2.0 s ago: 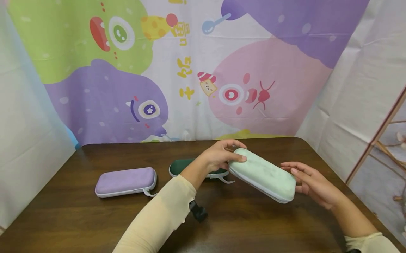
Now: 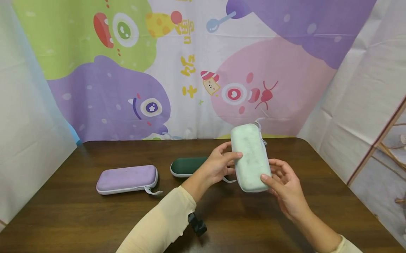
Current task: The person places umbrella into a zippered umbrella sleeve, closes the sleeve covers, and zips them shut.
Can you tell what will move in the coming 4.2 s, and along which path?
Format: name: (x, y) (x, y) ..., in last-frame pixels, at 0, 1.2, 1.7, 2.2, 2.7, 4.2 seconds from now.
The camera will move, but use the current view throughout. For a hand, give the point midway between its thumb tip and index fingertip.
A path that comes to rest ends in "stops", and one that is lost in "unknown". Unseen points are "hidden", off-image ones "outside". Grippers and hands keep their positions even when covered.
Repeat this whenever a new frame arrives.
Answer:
mint green zippered umbrella case: (251, 158) (239, 158) (236, 157) (235, 155) (230, 148) (231, 143)
left hand: (237, 147) (227, 148) (224, 148) (222, 148) (217, 142) (218, 140)
right hand: (260, 166) (250, 141) (249, 142) (248, 150) (249, 155) (246, 166)

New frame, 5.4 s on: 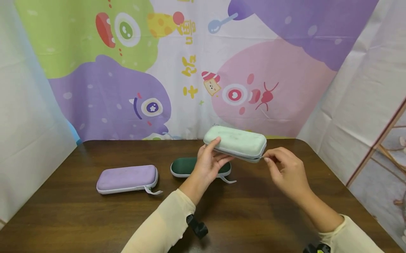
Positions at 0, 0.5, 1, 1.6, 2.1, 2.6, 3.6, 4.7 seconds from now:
mint green zippered umbrella case: (235, 143) (240, 143) (246, 146) (244, 147) (243, 148) (243, 150) (248, 150) (255, 156)
left hand: (217, 137) (218, 140) (221, 140) (216, 145) (217, 146) (216, 148) (221, 150) (240, 156)
right hand: (260, 156) (271, 150) (278, 147) (276, 151) (275, 153) (273, 157) (260, 161) (269, 153)

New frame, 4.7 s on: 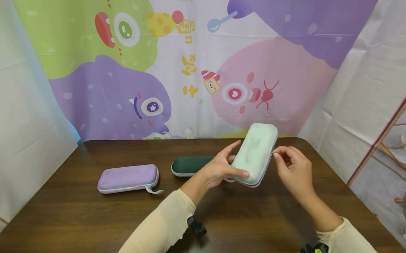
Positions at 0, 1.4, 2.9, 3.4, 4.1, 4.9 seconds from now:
mint green zippered umbrella case: (255, 155) (247, 166) (233, 151) (231, 149) stops
left hand: (240, 155) (234, 142) (216, 135) (212, 135) (211, 138) (209, 143)
right hand: (270, 152) (262, 155) (260, 164) (259, 165) (255, 170) (251, 168)

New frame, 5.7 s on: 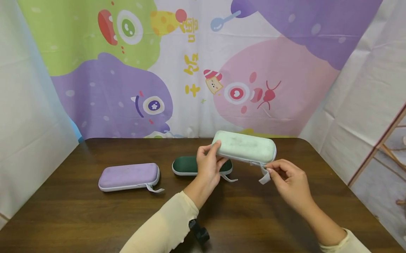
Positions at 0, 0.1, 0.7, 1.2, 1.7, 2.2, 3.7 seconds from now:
mint green zippered umbrella case: (244, 148) (246, 147) (250, 149) (247, 147) (251, 156) (263, 163) (272, 170)
left hand: (215, 143) (215, 142) (223, 141) (222, 144) (229, 150) (244, 154) (252, 163)
right hand: (262, 167) (265, 166) (277, 162) (284, 162) (283, 168) (279, 172) (265, 172)

